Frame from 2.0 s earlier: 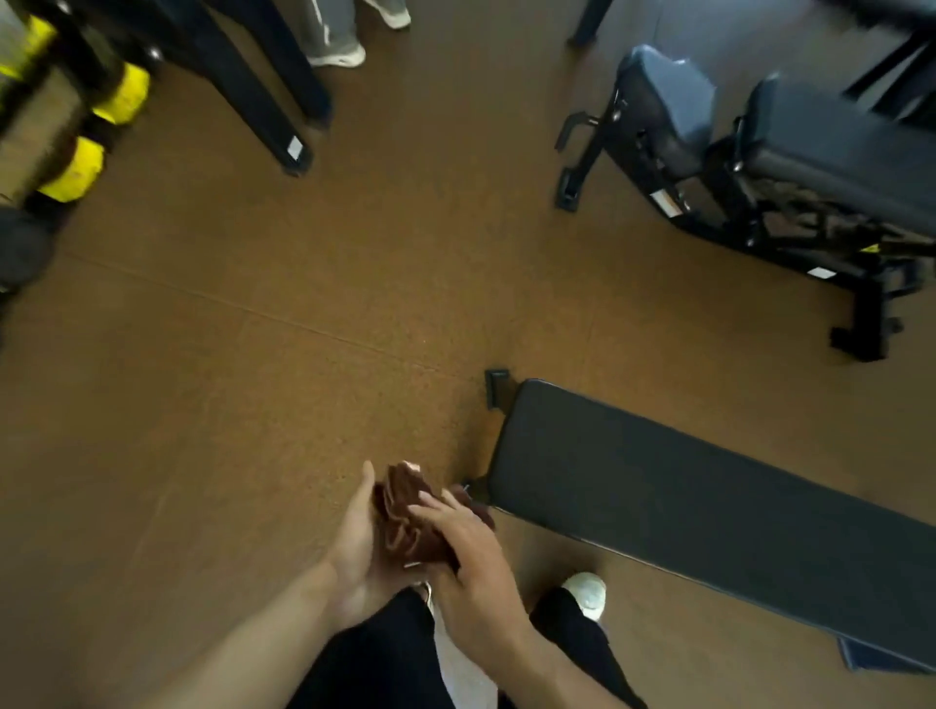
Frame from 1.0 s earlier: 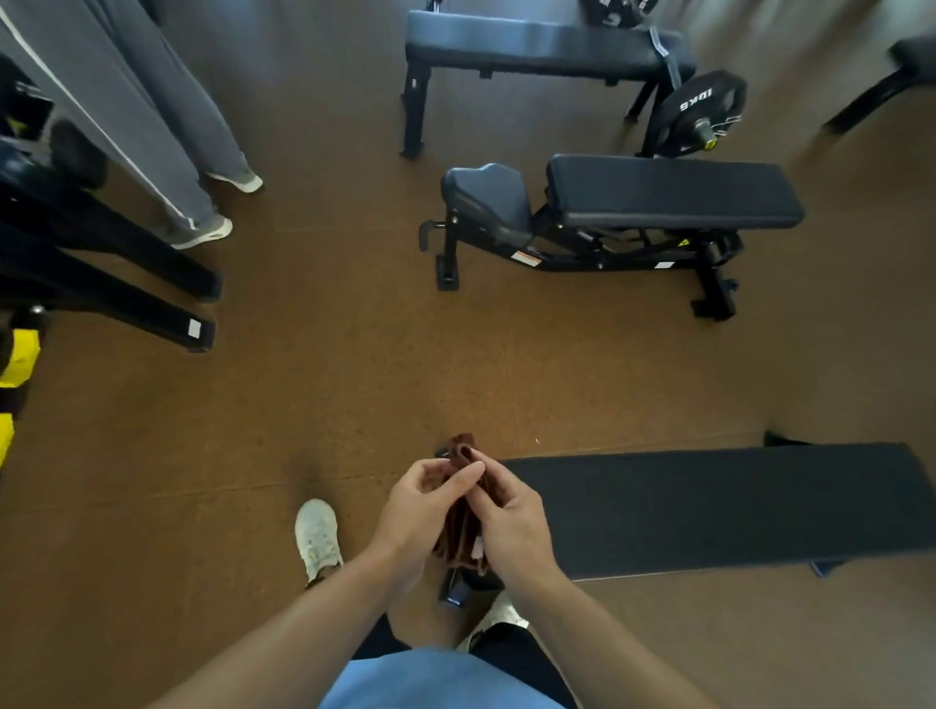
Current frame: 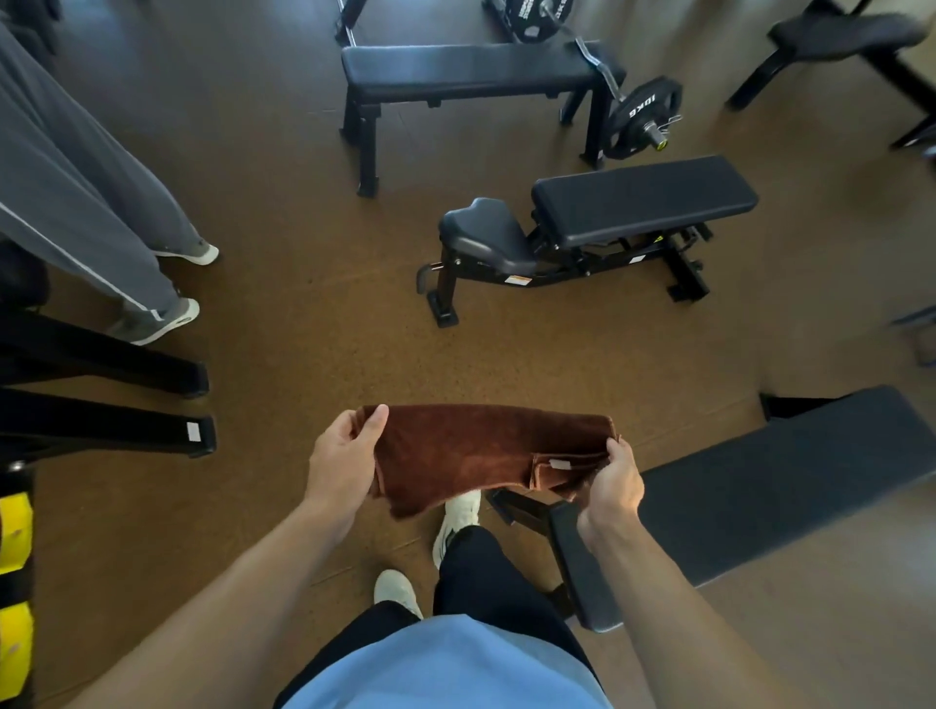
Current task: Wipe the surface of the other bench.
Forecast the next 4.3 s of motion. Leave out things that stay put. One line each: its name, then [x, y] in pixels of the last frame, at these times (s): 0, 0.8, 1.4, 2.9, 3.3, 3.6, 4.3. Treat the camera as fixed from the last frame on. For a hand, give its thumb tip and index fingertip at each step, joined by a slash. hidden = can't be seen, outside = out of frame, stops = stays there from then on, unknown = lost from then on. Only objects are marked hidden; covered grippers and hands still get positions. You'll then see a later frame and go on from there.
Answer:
brown cloth towel: [483, 450] [560, 276] [593, 177] [496, 208] [487, 216] [480, 207] [484, 206]
left hand: [379, 405]/[392, 421] [522, 197]/[524, 215] [570, 164]/[590, 192] [480, 193]/[463, 190] [444, 200]/[435, 219] stops
right hand: [611, 447]/[591, 436] [615, 269]/[606, 275] [603, 132]/[593, 130] [506, 191]/[504, 212] [479, 214]/[488, 211] [471, 208]/[473, 196] [472, 198]/[482, 190]

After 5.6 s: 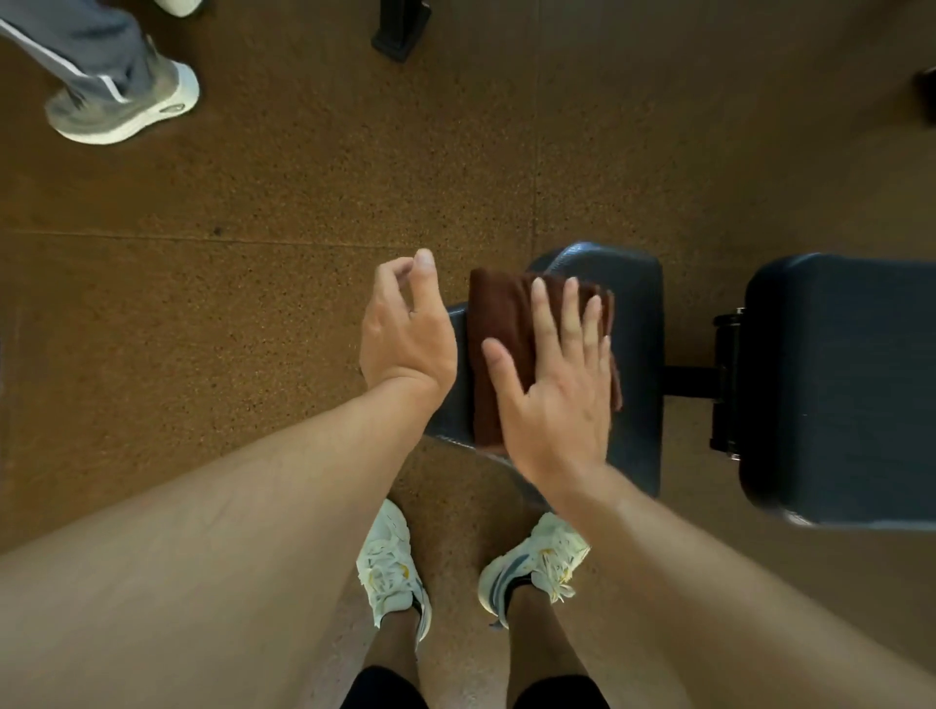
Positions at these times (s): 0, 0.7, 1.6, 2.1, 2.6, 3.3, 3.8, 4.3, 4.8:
brown cloth towel: [529, 348] [455, 342] [616, 294] [620, 344] [614, 394] [485, 319] [561, 443] [625, 459] [705, 578]
left hand: [413, 251]/[418, 260] [331, 269]/[345, 266] [534, 414]/[461, 286] [532, 415]/[461, 290] [533, 416]/[461, 295] [387, 400]/[321, 291] [490, 437]/[507, 333] [592, 515]/[589, 382] [685, 496]/[656, 424]
right hand: [492, 339]/[542, 278] [396, 292]/[421, 292] [629, 250]/[667, 240] [624, 323]/[665, 295] [604, 380]/[642, 337] [419, 282]/[447, 297] [502, 478]/[516, 412] [615, 448]/[663, 443] [767, 575]/[695, 534]

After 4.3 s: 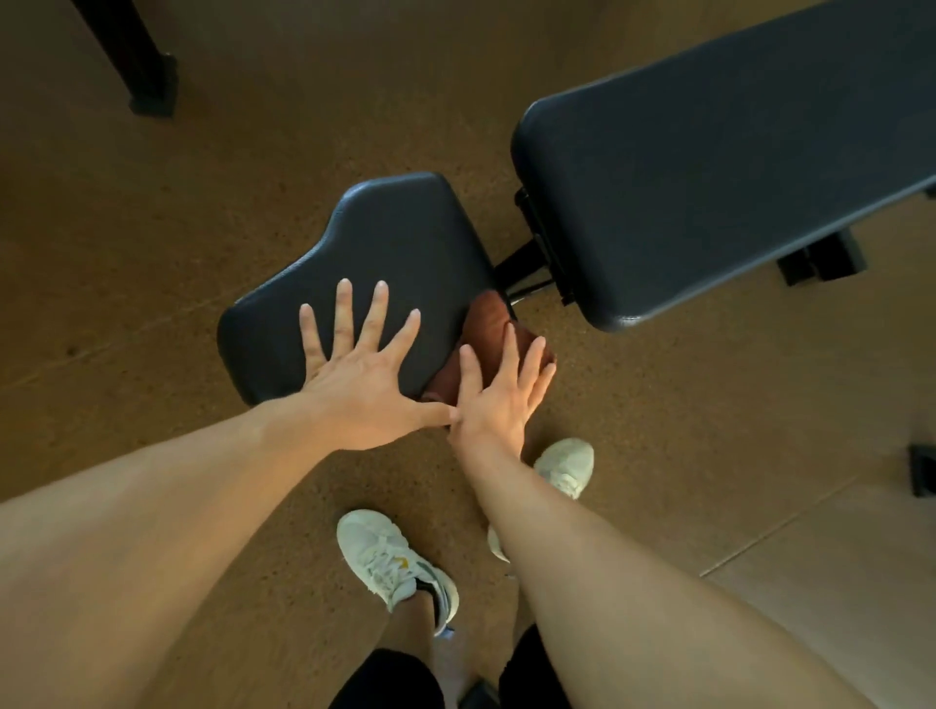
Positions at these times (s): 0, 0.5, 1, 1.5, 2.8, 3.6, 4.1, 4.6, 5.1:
brown cloth towel: [486, 351] [572, 405] [777, 275] [699, 191] [714, 260] [781, 191] [757, 180] [602, 152] [849, 186]
left hand: [459, 405]/[413, 300] [509, 346]/[477, 304] [744, 236]/[745, 221] [635, 192]/[604, 196] [614, 173]/[595, 83] [744, 249]/[639, 116] [725, 254]/[635, 119] [586, 317]/[510, 313] [782, 203]/[747, 156]
right hand: [467, 345]/[514, 322] [612, 376]/[555, 377] [801, 253]/[738, 265] [735, 145]/[736, 108] [694, 323]/[688, 250] [764, 234]/[739, 178] [736, 227]/[708, 168] [567, 171]/[555, 109] [831, 211]/[818, 163]

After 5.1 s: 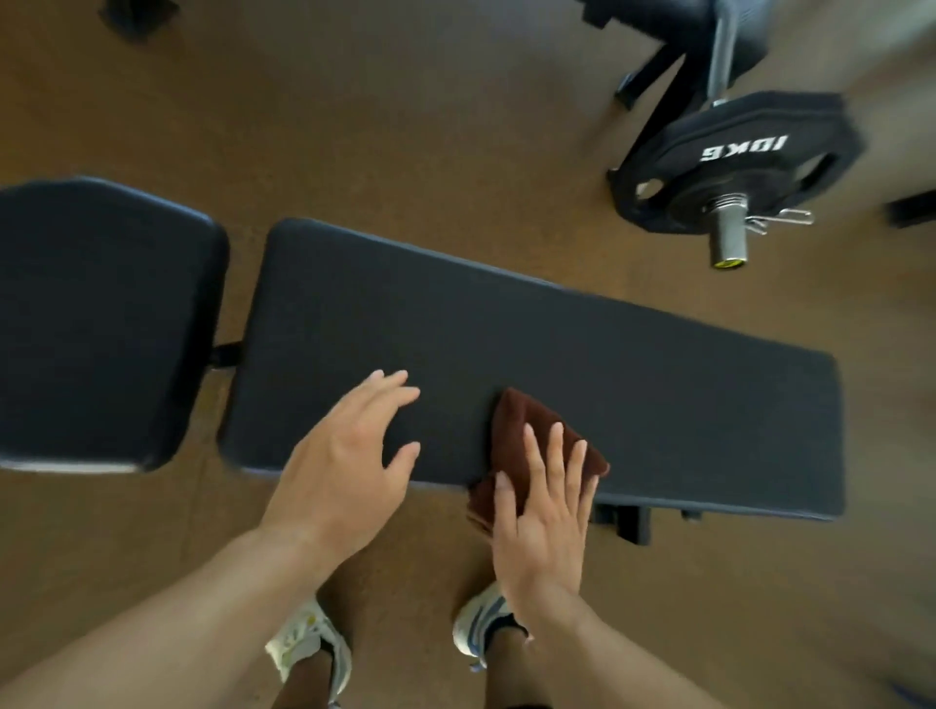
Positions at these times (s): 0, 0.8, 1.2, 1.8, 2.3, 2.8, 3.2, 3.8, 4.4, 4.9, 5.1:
brown cloth towel: [529, 460] [636, 361] [687, 458] [675, 462] [667, 409] [562, 350] [666, 367] [772, 419] [798, 439] [855, 468] [837, 544]
left hand: [419, 439]/[418, 376] [566, 468]/[574, 335] [609, 471]/[607, 334] [607, 469]/[607, 332] [608, 468]/[608, 354] [508, 446]/[464, 390] [596, 444]/[562, 388] [779, 438]/[764, 392] [812, 399]/[788, 351] [808, 419]/[767, 377] [807, 425]/[782, 394]
right hand: [501, 474]/[522, 424] [608, 364]/[629, 317] [660, 493]/[677, 436] [652, 503]/[662, 440] [637, 425]/[657, 376] [528, 369]/[538, 311] [641, 375]/[656, 329] [746, 429]/[754, 385] [781, 459]/[780, 413] [852, 468]/[861, 450] [845, 525]/[825, 520]

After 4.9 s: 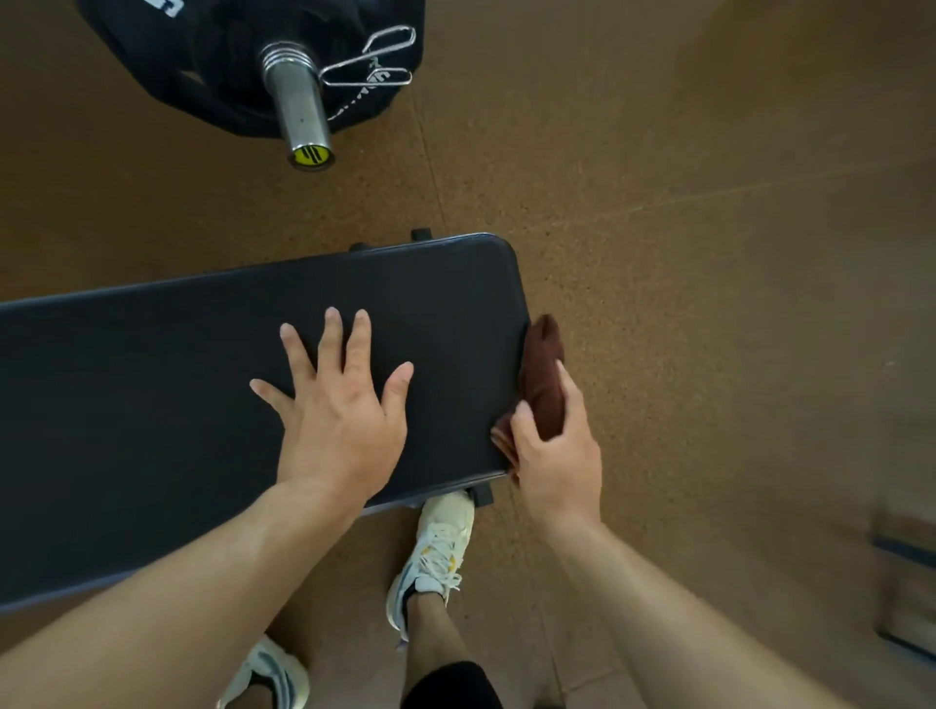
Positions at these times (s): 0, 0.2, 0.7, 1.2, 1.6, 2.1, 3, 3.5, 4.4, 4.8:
brown cloth towel: [537, 392] [530, 506] [403, 493] [411, 425] [431, 383] [461, 277] [35, 373] [417, 304] [192, 439] outside
left hand: [399, 360]/[354, 311] [384, 374]/[364, 333] [424, 511]/[422, 464] [294, 397]/[287, 362] [426, 414]/[405, 340] [496, 291]/[492, 222] [34, 423]/outside [411, 339]/[408, 266] [165, 490]/[176, 404] outside
right hand: [517, 398]/[557, 358] [521, 482]/[535, 468] [383, 528]/[393, 475] [582, 357]/[586, 364] [451, 354]/[528, 321] [519, 255]/[514, 248] [40, 370]/[65, 303] [433, 299]/[463, 256] [204, 455]/[246, 395] outside

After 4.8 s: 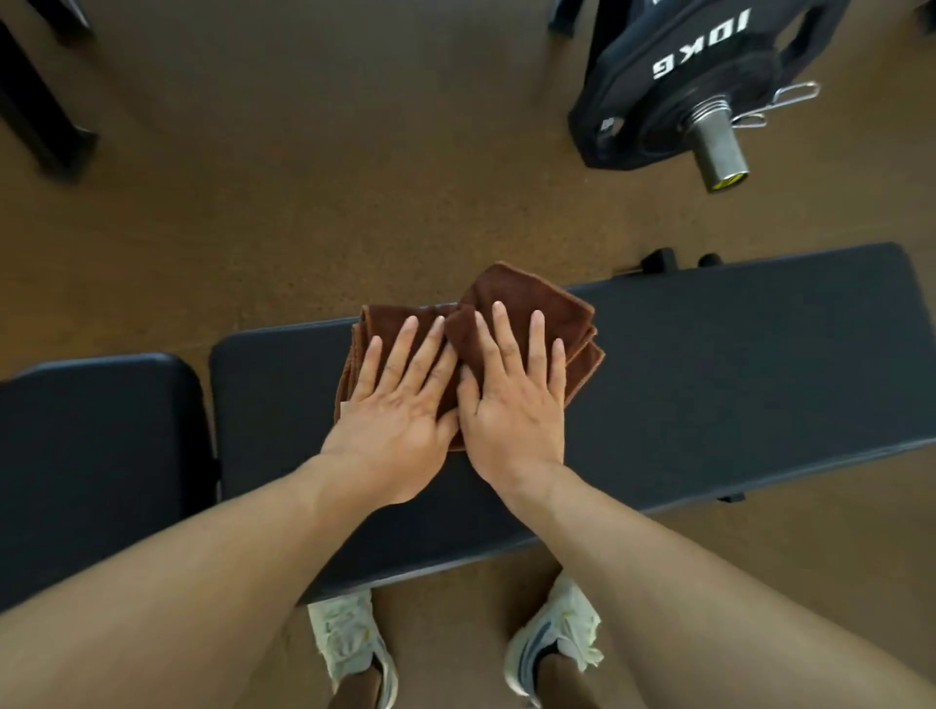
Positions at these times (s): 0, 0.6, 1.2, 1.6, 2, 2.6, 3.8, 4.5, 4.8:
brown cloth towel: [468, 358] [626, 337] [649, 455] [327, 455] [270, 399] [425, 344] [277, 503] outside [63, 456]
left hand: [466, 399]/[453, 325] [640, 376]/[627, 304] [637, 507]/[652, 434] [297, 515]/[306, 434] [237, 461]/[211, 378] [440, 372]/[419, 296] [156, 592]/[169, 504] outside outside
right hand: [468, 366]/[480, 313] [646, 342]/[649, 290] [657, 490]/[678, 432] [333, 488]/[357, 415] [239, 420]/[249, 350] [447, 332]/[452, 282] [256, 517]/[287, 457] outside outside/[85, 375]

